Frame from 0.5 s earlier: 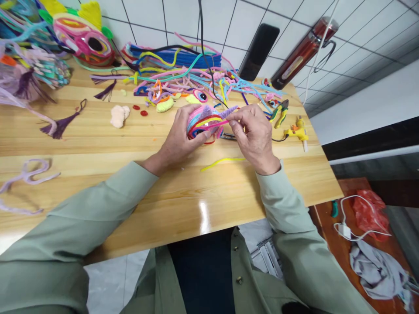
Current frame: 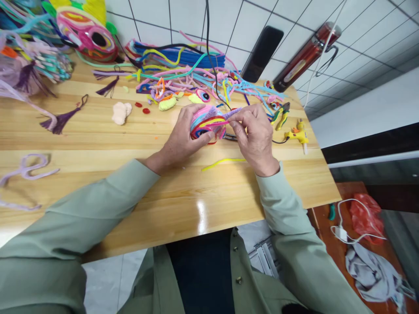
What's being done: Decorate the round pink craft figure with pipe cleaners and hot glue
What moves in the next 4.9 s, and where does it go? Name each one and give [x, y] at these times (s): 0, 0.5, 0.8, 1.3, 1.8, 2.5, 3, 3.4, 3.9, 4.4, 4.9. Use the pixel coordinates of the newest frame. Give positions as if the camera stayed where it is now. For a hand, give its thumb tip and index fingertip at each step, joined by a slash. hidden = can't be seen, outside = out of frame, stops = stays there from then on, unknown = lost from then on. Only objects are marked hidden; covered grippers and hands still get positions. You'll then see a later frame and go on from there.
left hand: [213, 138]/[205, 107] [201, 125]/[206, 106] [204, 128]/[205, 107] [203, 126]/[204, 106] [205, 128]/[204, 107] [205, 129]/[204, 107] [203, 128]/[203, 107] [204, 128]/[205, 107] [204, 126]/[203, 107] [206, 126]/[202, 109] [199, 122]/[197, 107]
right hand: [229, 121]/[224, 121] [228, 121]/[224, 121] [226, 121]/[222, 121] [217, 123]/[217, 123] [214, 123]/[215, 123] [216, 122]/[218, 127] [216, 124]/[216, 127] [216, 121]/[217, 127] [214, 123]/[214, 126] [215, 122]/[214, 127] [222, 124]/[218, 125]

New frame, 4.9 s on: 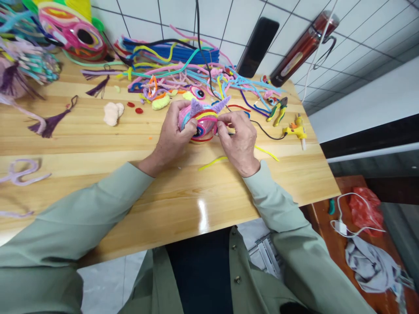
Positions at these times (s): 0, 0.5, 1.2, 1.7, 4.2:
right hand: [218, 122]/[213, 123] [214, 118]/[215, 121] [216, 120]/[212, 121] [209, 115]/[217, 123] [210, 117]/[217, 127]

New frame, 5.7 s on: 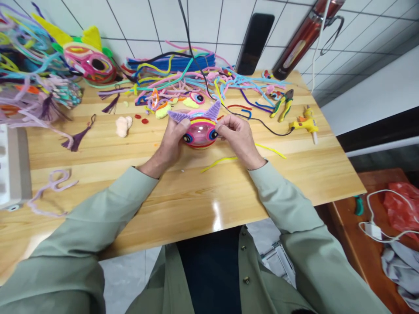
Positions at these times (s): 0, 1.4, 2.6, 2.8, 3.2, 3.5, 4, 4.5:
short hot pink pipe cleaner: [204, 122] [203, 121] [204, 120] [205, 120] [213, 124] stops
left hand: [186, 119]/[191, 114] [190, 129]/[195, 110] [190, 127]/[197, 111] [193, 126]/[197, 110] [211, 134]/[202, 119] [213, 137]/[203, 114] stops
right hand: [208, 126]/[217, 129] [211, 124]/[219, 129] [215, 124]/[221, 127] [215, 124]/[222, 127] [214, 127]/[216, 128] [213, 126]/[214, 129] [217, 123]/[216, 124] [218, 123]/[217, 123]

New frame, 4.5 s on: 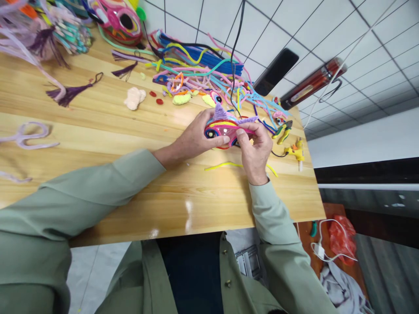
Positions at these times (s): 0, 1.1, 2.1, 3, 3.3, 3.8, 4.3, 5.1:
left hand: [229, 140]/[223, 117] [228, 136]/[221, 118] [229, 137]/[222, 117] [219, 122]/[222, 116] stops
right hand: [238, 128]/[236, 128] [238, 130]/[236, 130] [239, 130]/[238, 131] [241, 128]/[236, 130] [241, 128]/[239, 130] [239, 130]/[238, 132] [237, 131]/[235, 133] [236, 135]/[229, 135]

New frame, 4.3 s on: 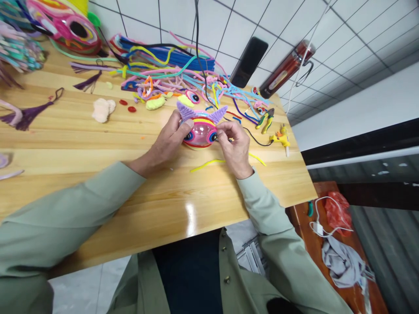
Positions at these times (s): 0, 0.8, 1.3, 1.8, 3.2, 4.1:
short hot pink pipe cleaner: [206, 123] [203, 123] [203, 122] [202, 121] [212, 135] [203, 135]
right hand: [216, 128]/[214, 130] [215, 132]/[209, 133] [204, 138]/[208, 131] [204, 138]/[209, 130] [239, 126]/[228, 124] unknown

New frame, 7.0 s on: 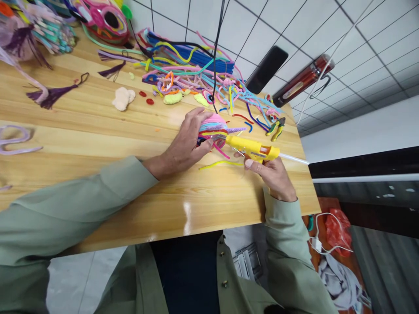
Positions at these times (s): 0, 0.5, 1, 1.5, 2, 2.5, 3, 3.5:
right hand: [239, 161]/[236, 157] [235, 161]/[230, 151] [234, 160]/[230, 153] [236, 159]/[231, 153] [235, 159]/[234, 157] [238, 159]/[242, 162] [239, 158]/[245, 162] [239, 158]/[246, 163]

